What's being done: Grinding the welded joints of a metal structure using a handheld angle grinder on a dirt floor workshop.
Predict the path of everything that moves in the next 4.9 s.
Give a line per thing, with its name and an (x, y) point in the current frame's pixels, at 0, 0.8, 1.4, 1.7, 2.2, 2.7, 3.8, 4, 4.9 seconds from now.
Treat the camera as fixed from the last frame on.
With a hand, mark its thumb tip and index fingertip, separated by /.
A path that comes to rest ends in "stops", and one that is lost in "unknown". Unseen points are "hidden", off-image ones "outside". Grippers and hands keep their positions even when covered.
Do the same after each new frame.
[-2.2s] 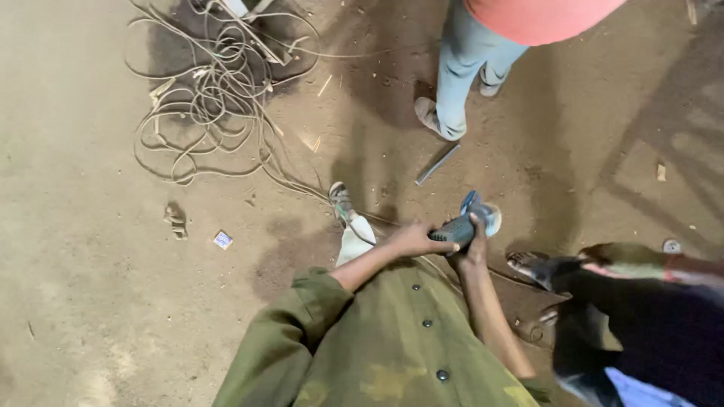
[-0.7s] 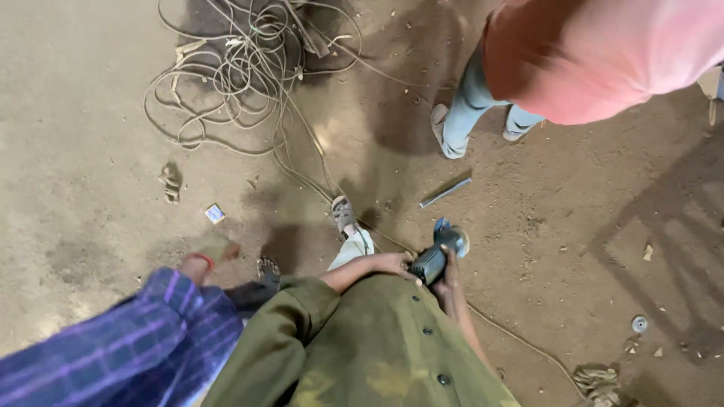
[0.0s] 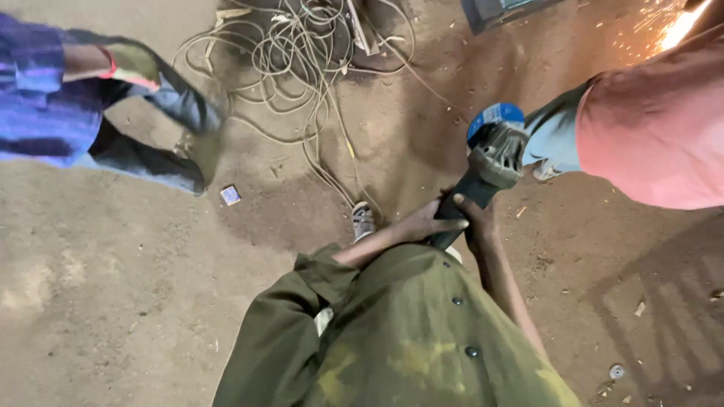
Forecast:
blue angle grinder: (481, 179) (510, 80) outside (485, 39) (507, 49) (462, 62) outside outside outside
left hand: (463, 226)/(466, 215) (518, 150)/(501, 102) (474, 123)/(498, 116) (443, 115)/(481, 117) (452, 98)/(485, 126) (424, 100)/(448, 130) (405, 68)/(415, 46) (417, 60)/(419, 38) (465, 53)/(412, 30)
right hand: (458, 198)/(456, 187) (490, 128)/(488, 94) (522, 28)/(516, 10) (463, 85)/(467, 52) (465, 80)/(476, 61) (430, 92)/(441, 75) outside outside outside

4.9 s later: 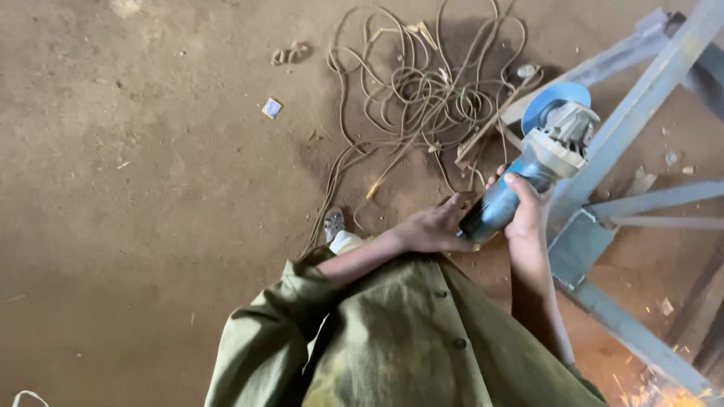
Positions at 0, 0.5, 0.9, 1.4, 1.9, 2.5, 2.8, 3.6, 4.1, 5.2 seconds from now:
blue angle grinder: (532, 170) (576, 252) (593, 287) (591, 303) (580, 271) (575, 254) (585, 247) (608, 230) (597, 243) (581, 243)
left hand: (473, 249)/(469, 195) (512, 310)/(531, 279) (536, 334)/(536, 321) (563, 344)/(529, 346) (591, 304)/(569, 310) (584, 279)/(581, 302) (590, 274)/(579, 301) (619, 247)/(600, 264) (606, 260)/(593, 284) (581, 262)/(571, 268)
right hand: (509, 179)/(511, 168) (528, 265)/(542, 254) (555, 294)/(557, 285) (562, 318)/(558, 312) (565, 285)/(556, 284) (562, 274)/(554, 274) (578, 268)/(567, 269) (597, 238)/(585, 241) (590, 253)/(576, 254) (565, 258)/(555, 255)

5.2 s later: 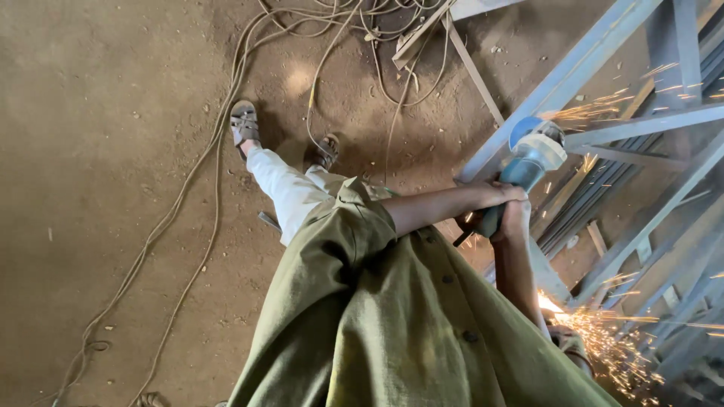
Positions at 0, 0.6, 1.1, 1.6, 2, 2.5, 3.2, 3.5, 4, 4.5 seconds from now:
blue angle grinder: (524, 172) (512, 188) (493, 199) (483, 201) (480, 215) (485, 210) (501, 191) (506, 190) (518, 174) (523, 174)
left hand: (524, 193)/(505, 192) (513, 213)/(489, 217) (493, 219)/(462, 233) (481, 234)/(453, 237) (470, 255)/(447, 249) (484, 247)/(458, 244) (502, 224)/(469, 229) (505, 221)/(479, 235) (522, 206)/(490, 214) (531, 223)/(497, 228)
right hand: (506, 184)/(496, 181) (495, 202)/(486, 199) (481, 206)/(467, 199) (465, 204)/(457, 202) (459, 221)/(459, 219) (478, 226)/(461, 218) (488, 201)/(477, 193) (494, 201)/(481, 190) (511, 195)/(494, 182) (519, 199)/(501, 184)

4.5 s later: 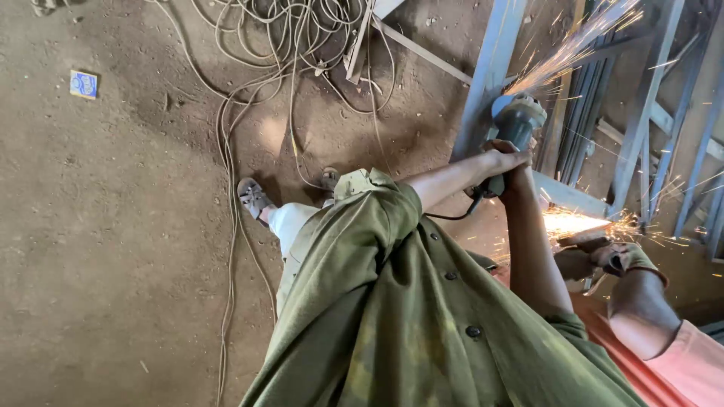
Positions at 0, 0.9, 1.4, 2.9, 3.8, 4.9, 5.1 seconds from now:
blue angle grinder: (511, 135) (511, 132) (497, 145) (504, 168) (515, 133) (517, 165) (513, 163)
left hand: (539, 173)/(513, 188) (529, 170)/(490, 168) (519, 189)/(481, 169) (540, 193)/(509, 193) (533, 154)/(515, 171) (539, 199)/(517, 213) (538, 198)/(514, 211)
right hand: (518, 156)/(497, 151) (499, 143)/(487, 143) (487, 157)/(480, 154) (460, 154)/(450, 155) (510, 145)/(494, 154) (512, 180)/(505, 180) (512, 179)/(505, 178)

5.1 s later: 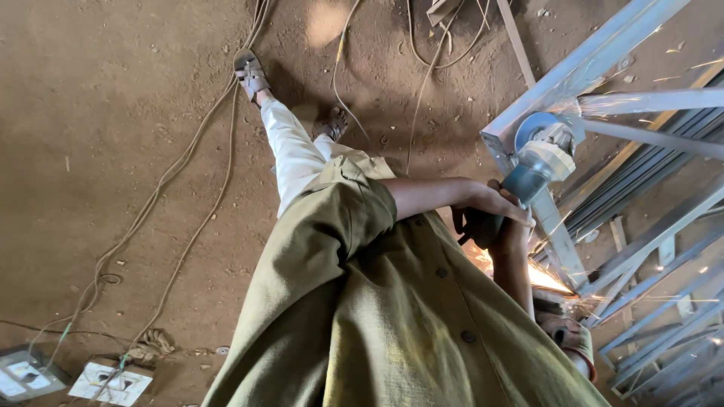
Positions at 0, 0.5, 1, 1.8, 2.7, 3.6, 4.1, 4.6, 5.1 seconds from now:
blue angle grinder: (528, 179) (523, 184) (518, 195) (519, 196) (544, 183) (557, 163) (559, 161) (562, 156) (564, 155)
left hand: (531, 221)/(496, 225) (524, 227)/(511, 229) (502, 237)/(483, 239) (499, 232)/(484, 234) (534, 226)/(513, 201) (527, 220)/(522, 163) (526, 221)/(522, 174) (527, 208)/(539, 191) (525, 212)/(531, 202)
right hand: (515, 197)/(508, 193) (528, 242)/(521, 233) (531, 269)/(526, 256) (520, 213)/(519, 202) (530, 189)/(518, 183) (535, 176)/(529, 173) (536, 175)/(537, 168) (541, 167)/(532, 168) (545, 165)/(538, 166)

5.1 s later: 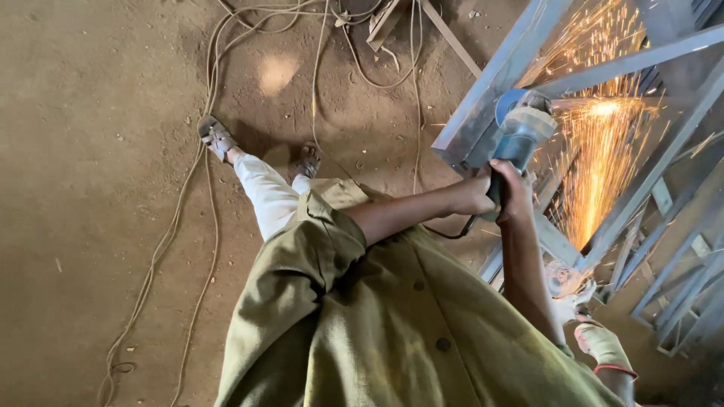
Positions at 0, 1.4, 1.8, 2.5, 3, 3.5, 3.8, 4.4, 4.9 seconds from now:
blue angle grinder: (515, 147) (513, 154) (514, 153) (525, 147) (524, 149) (513, 155) (499, 178) (519, 166) (517, 165)
left hand: (497, 207)/(501, 195) (493, 222)/(493, 213) (497, 219)/(499, 214) (504, 203)/(502, 196) (505, 206)/(495, 181) (487, 220)/(483, 212) (465, 238)/(462, 234) (493, 221)/(481, 210) (494, 222)/(482, 196)
right hand: (499, 162)/(493, 163) (492, 175)/(494, 170) (496, 171)/(497, 167) (511, 155)/(504, 155) (510, 161)/(502, 162) (496, 172)/(494, 170) (482, 196)/(482, 190) (509, 175)/(497, 178) (509, 178)/(499, 177)

